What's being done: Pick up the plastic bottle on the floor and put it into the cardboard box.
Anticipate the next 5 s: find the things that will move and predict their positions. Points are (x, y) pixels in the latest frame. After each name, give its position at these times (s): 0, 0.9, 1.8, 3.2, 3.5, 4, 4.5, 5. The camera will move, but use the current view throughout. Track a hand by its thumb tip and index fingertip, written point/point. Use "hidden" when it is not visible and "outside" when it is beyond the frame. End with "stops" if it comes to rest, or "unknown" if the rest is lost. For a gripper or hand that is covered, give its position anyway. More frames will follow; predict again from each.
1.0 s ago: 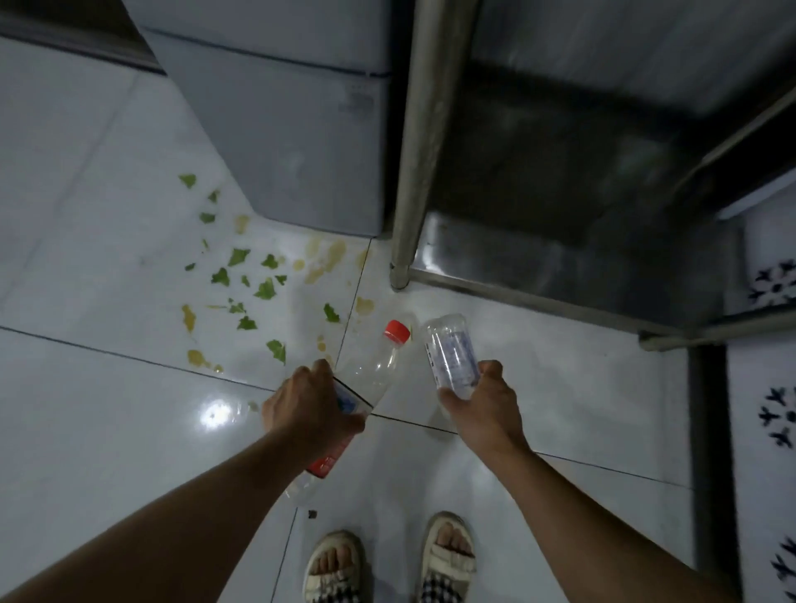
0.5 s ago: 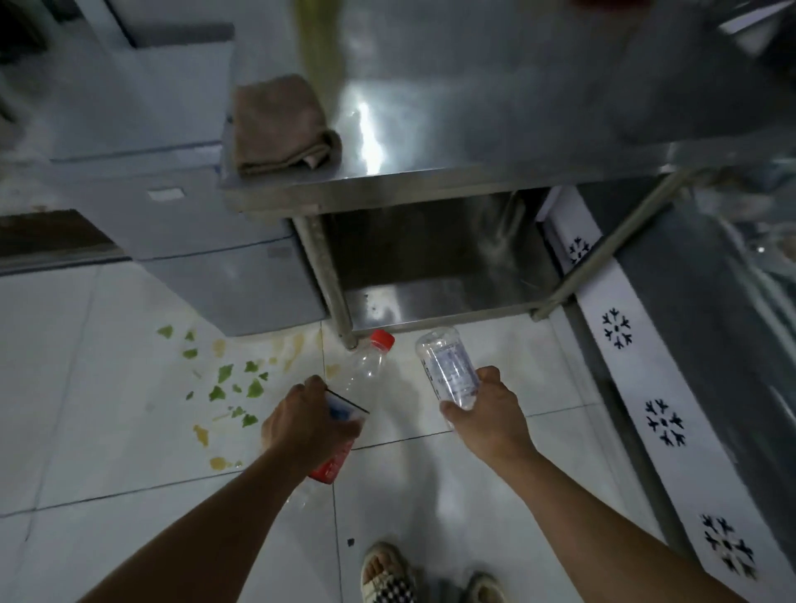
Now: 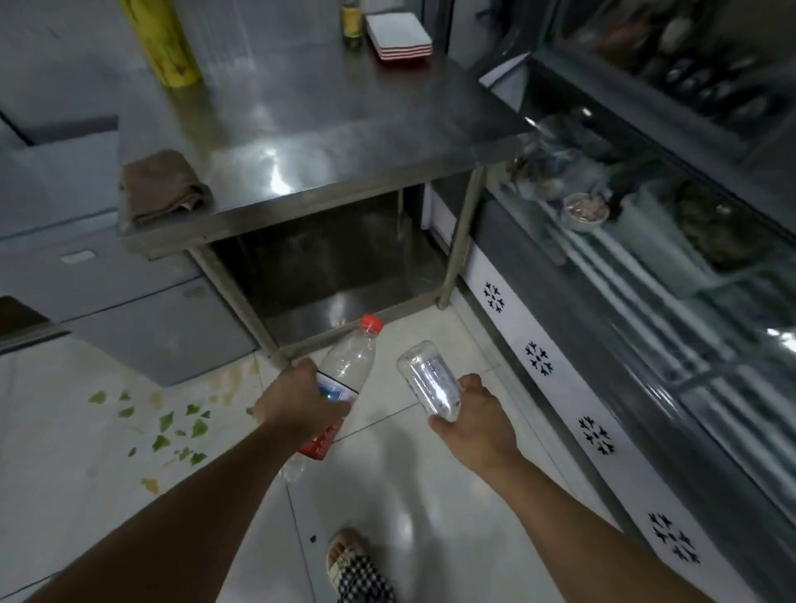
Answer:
plastic bottle with red cap and red-white label: (332, 395) outside hidden hidden hidden hidden outside outside
small clear plastic bottle with blue-white label: (433, 383) outside hidden hidden hidden hidden outside outside
left hand: (356, 395)/(320, 373) outside unknown
right hand: (432, 412)/(457, 385) outside unknown

